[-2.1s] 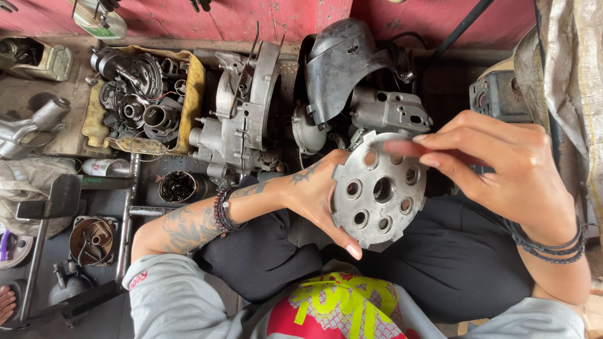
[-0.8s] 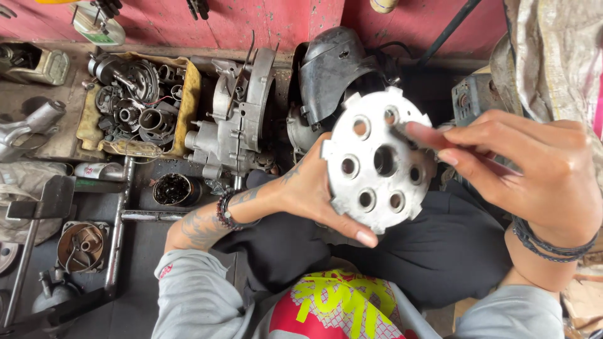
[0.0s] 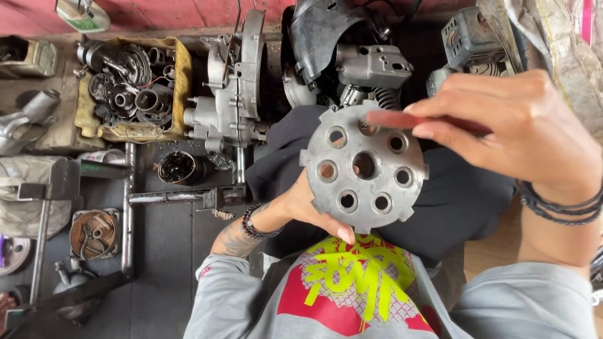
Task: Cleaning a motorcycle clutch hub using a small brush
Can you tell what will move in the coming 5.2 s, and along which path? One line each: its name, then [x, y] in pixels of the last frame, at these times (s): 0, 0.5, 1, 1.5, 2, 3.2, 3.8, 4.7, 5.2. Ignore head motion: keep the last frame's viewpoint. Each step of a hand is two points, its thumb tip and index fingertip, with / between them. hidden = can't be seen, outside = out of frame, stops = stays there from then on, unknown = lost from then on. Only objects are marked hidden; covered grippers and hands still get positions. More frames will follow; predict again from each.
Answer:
round metal clutch hub with holes: [365, 167] [360, 105] outside outside outside outside outside outside outside
red-handled wire brush: [432, 123] [430, 66] outside outside outside outside outside outside outside
left hand: [345, 234]/[361, 166] [361, 178]/[353, 97] [365, 30]/outside outside outside outside outside outside outside
right hand: [425, 124]/[419, 117] [410, 91]/[407, 59] outside outside outside [356, 2]/outside outside outside outside

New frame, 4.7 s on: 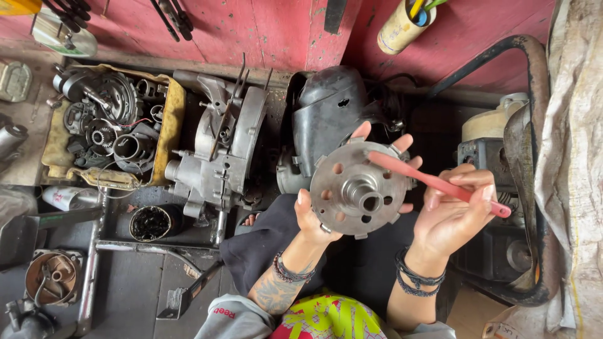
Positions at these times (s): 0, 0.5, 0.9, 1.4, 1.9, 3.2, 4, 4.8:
red-handled wire brush: [438, 184] [418, 193] [425, 187] [434, 182] [409, 191] [425, 183] [433, 180] [419, 181]
left hand: [303, 193]/[367, 122] [303, 186]/[378, 126] [300, 180]/[383, 128] [305, 173]/[377, 121] [307, 175]/[388, 137] [299, 164]/[370, 116] [299, 164]/[381, 126] [299, 163]/[381, 124]
right hand: [485, 191]/[457, 190] [468, 186]/[444, 188] [467, 180]/[447, 172] [481, 178]/[459, 157] [461, 184]/[440, 164] [469, 184]/[448, 186] [479, 186]/[455, 186] [470, 186]/[446, 187]

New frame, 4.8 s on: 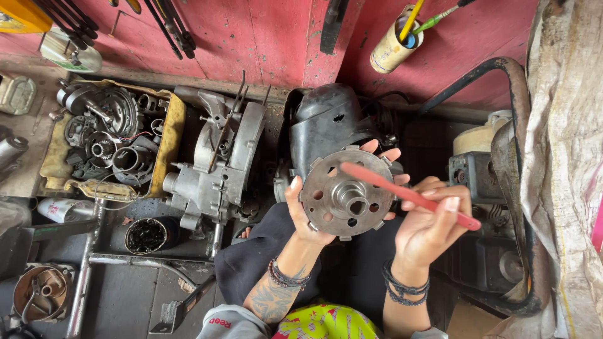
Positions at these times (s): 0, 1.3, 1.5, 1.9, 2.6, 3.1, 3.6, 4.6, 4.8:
red-handled wire brush: [410, 195] [412, 198] [425, 195] [420, 198] [416, 198] [415, 200] [410, 201] [413, 199] [426, 194]
left hand: [296, 176]/[374, 141] [296, 177]/[374, 141] [296, 178]/[377, 144] [298, 180]/[378, 148] stops
right hand: [457, 199]/[435, 201] [461, 200]/[438, 204] [471, 201]/[445, 204] [466, 202]/[443, 206] [468, 199]/[438, 204] [464, 199]/[432, 204] [462, 199]/[430, 203] [465, 196]/[432, 200] [474, 198]/[442, 200]

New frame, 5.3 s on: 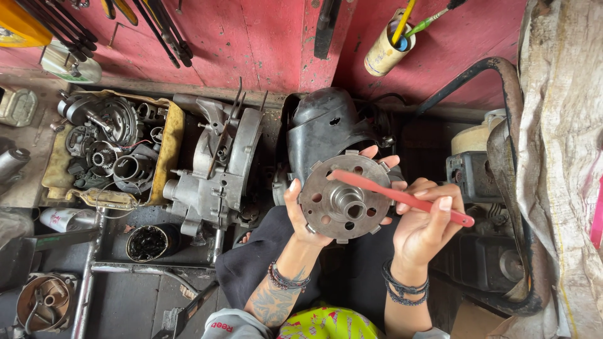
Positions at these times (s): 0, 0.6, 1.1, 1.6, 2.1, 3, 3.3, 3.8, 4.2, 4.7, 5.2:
round metal clutch hub with holes: [345, 197] [345, 196] [345, 196] [345, 197] [323, 211] [346, 311] [339, 291] [335, 272] [334, 264] [341, 272] [347, 277]
red-handled wire brush: [402, 198] [418, 192] [402, 198] [408, 196] [425, 177] [354, 173] [347, 177] [360, 179] [369, 166] [361, 183] [359, 195]
left hand: [289, 183]/[374, 147] [291, 180]/[371, 147] [292, 181]/[374, 147] [292, 178]/[370, 147] [274, 191]/[336, 163] [278, 261]/[388, 237] [282, 248]/[373, 230] [282, 232]/[367, 217] [290, 228]/[356, 213] [301, 239]/[369, 225] [305, 245]/[373, 228]
right hand: [452, 193]/[420, 197] [464, 193]/[436, 197] [450, 192]/[420, 200] [453, 198]/[427, 192] [464, 172]/[431, 172] [345, 134]/[331, 121] [340, 157]/[330, 121] [363, 156]/[374, 130] [371, 144]/[385, 127] [362, 172]/[368, 142] [357, 183]/[357, 150]

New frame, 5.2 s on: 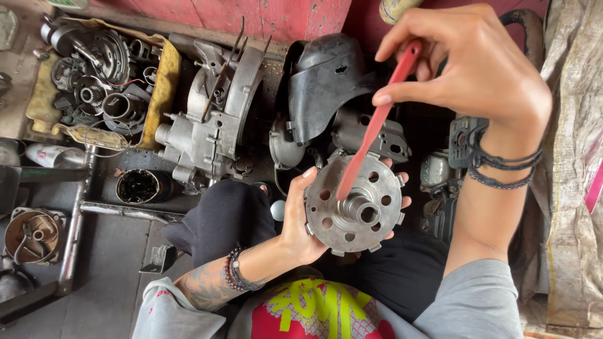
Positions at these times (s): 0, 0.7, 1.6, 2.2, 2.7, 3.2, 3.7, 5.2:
round metal clutch hub with holes: [353, 202] [352, 202] [345, 203] [341, 204] [340, 202] [339, 197] [346, 197] [342, 193]
red-handled wire brush: [379, 118] [359, 143] [392, 114] [369, 109] [369, 110] [354, 135] [362, 142] [358, 116]
left hand: [315, 168]/[384, 159] [311, 168]/[368, 159] [302, 167]/[375, 155] [298, 168]/[376, 156] [294, 164]/[370, 153] [296, 165]/[354, 152] [305, 164]/[357, 157] [301, 158]/[356, 152]
right hand: [378, 104]/[384, 66] [359, 125]/[363, 98] [395, 50]/[414, 62] [350, 67]/[400, 67] [353, 71]/[388, 73] [332, 152]/[375, 107] [352, 147]/[380, 115] [346, 135]/[378, 102]

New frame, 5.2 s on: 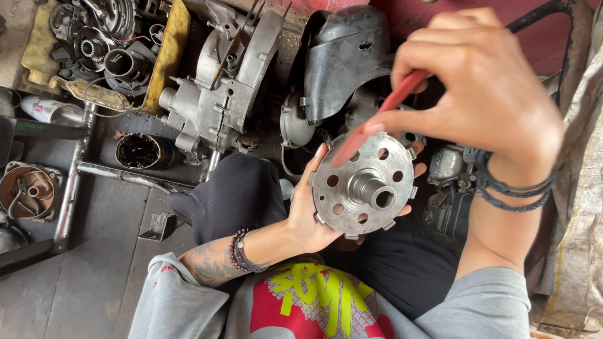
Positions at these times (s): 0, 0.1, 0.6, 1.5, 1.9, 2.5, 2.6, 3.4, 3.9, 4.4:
round metal clutch hub with holes: [363, 184] [362, 184] [360, 184] [356, 183] [353, 190] [356, 204] [359, 213] [375, 158] [349, 114] [356, 120]
red-handled wire brush: [391, 104] [385, 98] [449, 100] [411, 115] [440, 120] [433, 166] [444, 168] [455, 42] [421, 31] [433, 43]
left hand: [323, 145]/[380, 142] [323, 140]/[389, 132] [318, 148]/[374, 146] [314, 140]/[385, 128] [313, 144]/[388, 136] [316, 155]/[388, 157] [319, 160]/[390, 171] [329, 94]/[418, 81] [300, 75]/[365, 62] [312, 84]/[375, 78]
right hand: [375, 123]/[414, 89] [366, 131]/[402, 98] [420, 122]/[467, 100] [398, 129]/[433, 114] [421, 133]/[449, 118] [422, 162]/[451, 178] [431, 163]/[460, 182] [418, 58]/[442, 52] [403, 47]/[417, 37] [405, 55]/[427, 50]

